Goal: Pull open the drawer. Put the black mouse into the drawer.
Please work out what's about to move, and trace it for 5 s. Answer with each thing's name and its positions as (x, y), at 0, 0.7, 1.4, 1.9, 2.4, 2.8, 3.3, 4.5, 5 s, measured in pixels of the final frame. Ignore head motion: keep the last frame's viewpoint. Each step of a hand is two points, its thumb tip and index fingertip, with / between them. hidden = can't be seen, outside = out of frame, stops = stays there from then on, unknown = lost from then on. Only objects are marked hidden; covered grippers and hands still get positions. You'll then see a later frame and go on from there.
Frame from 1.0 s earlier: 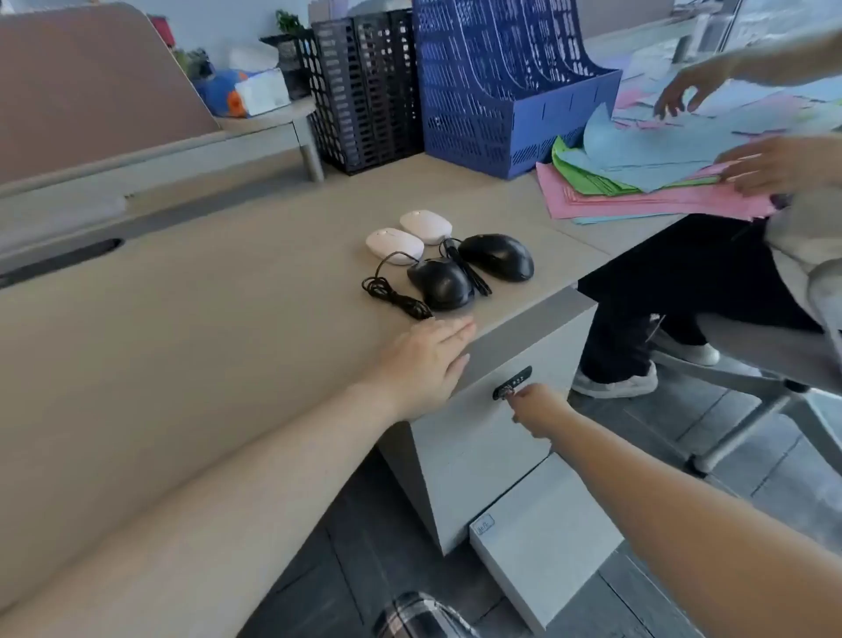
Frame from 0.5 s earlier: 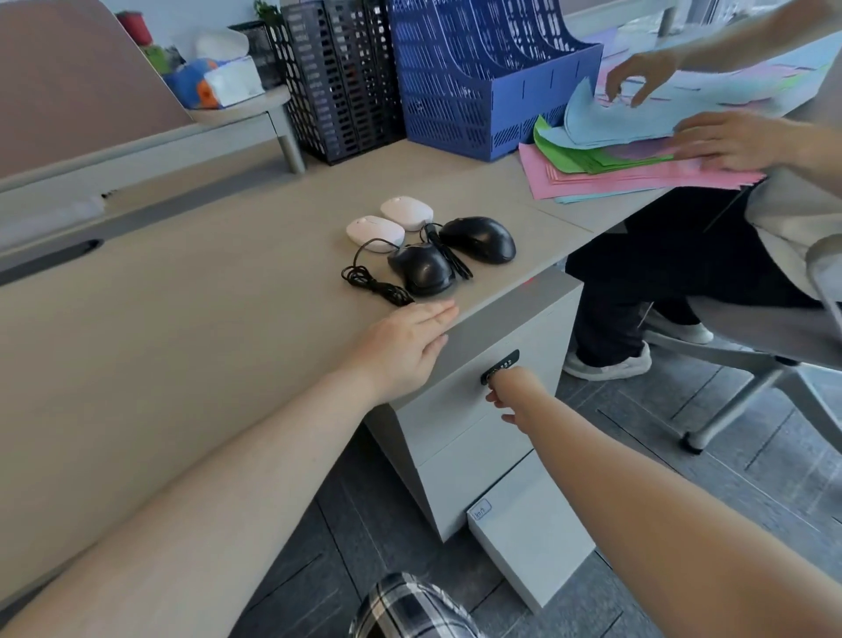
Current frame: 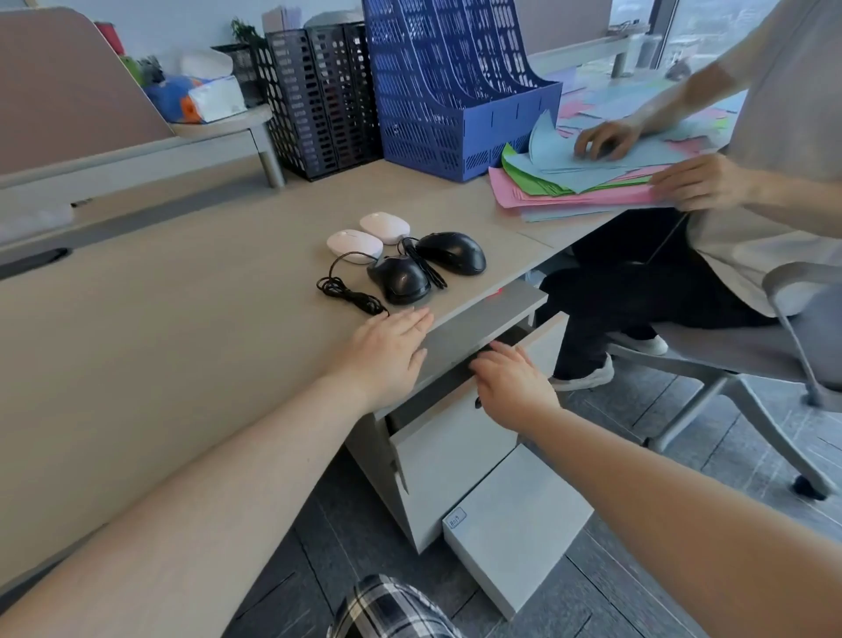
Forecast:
light grey drawer with lock: (479, 400) (538, 465) stops
black wired mouse: (399, 279) (399, 279) (399, 279) (389, 269) (370, 289) (400, 310) (487, 382) (460, 414) (459, 414)
black wired mouse: (451, 253) (451, 253) (451, 253) (436, 249) (447, 261) (499, 278) (553, 362) (503, 387) (497, 390)
left hand: (425, 345)/(431, 306) (422, 372)/(422, 321) (406, 305)/(381, 271) (426, 280)/(405, 261) (416, 302)/(399, 276) (441, 325)/(435, 305) (550, 409)/(530, 372) (502, 435)/(477, 405) (490, 440)/(469, 406)
right hand: (481, 372)/(470, 358) (570, 444)/(608, 466) (489, 306)/(496, 309) (419, 266)/(431, 224) (453, 271)/(439, 238) (512, 298)/(495, 260) (566, 386)/(546, 343) (499, 400)/(505, 365) (491, 403)/(498, 371)

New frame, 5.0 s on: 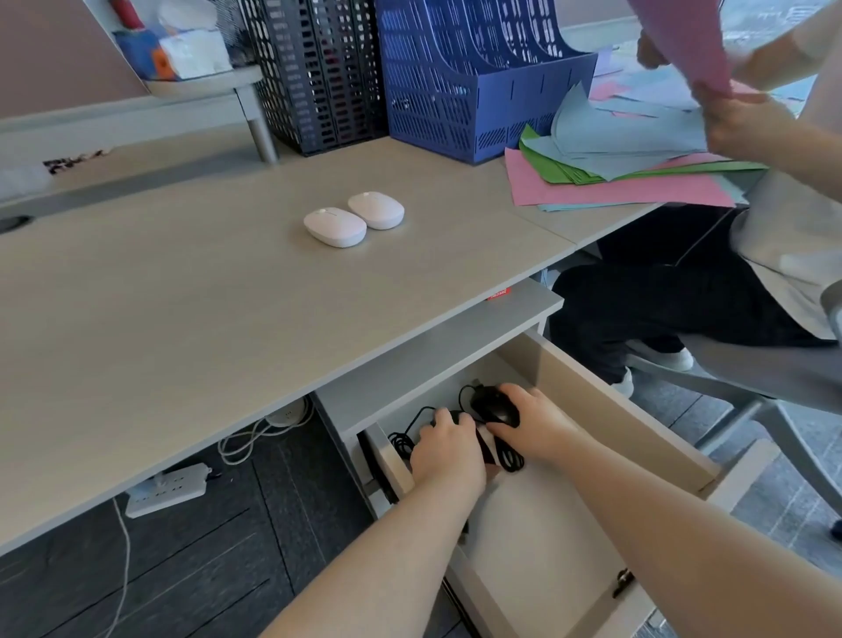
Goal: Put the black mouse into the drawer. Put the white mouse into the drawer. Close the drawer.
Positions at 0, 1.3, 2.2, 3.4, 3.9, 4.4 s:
light grey drawer with lock: (559, 506) (559, 506) (559, 506) (559, 506) (559, 506) (530, 496)
white wireless mouse: (334, 226) (333, 219) (514, 395) (536, 576) (535, 627) (535, 627)
white wireless mouse: (376, 209) (364, 198) (553, 351) (581, 526) (585, 564) (585, 564)
left hand: (483, 468)/(462, 425) (371, 229)/(322, 192) (544, 403)/(495, 332) (561, 555)/(515, 480) (539, 452)/(516, 419) (435, 312)/(410, 270)
right hand: (487, 423)/(499, 385) (355, 202)/(381, 175) (512, 358)/(550, 322) (549, 523)/(561, 471) (669, 469)/(696, 423) (632, 462)/(627, 463)

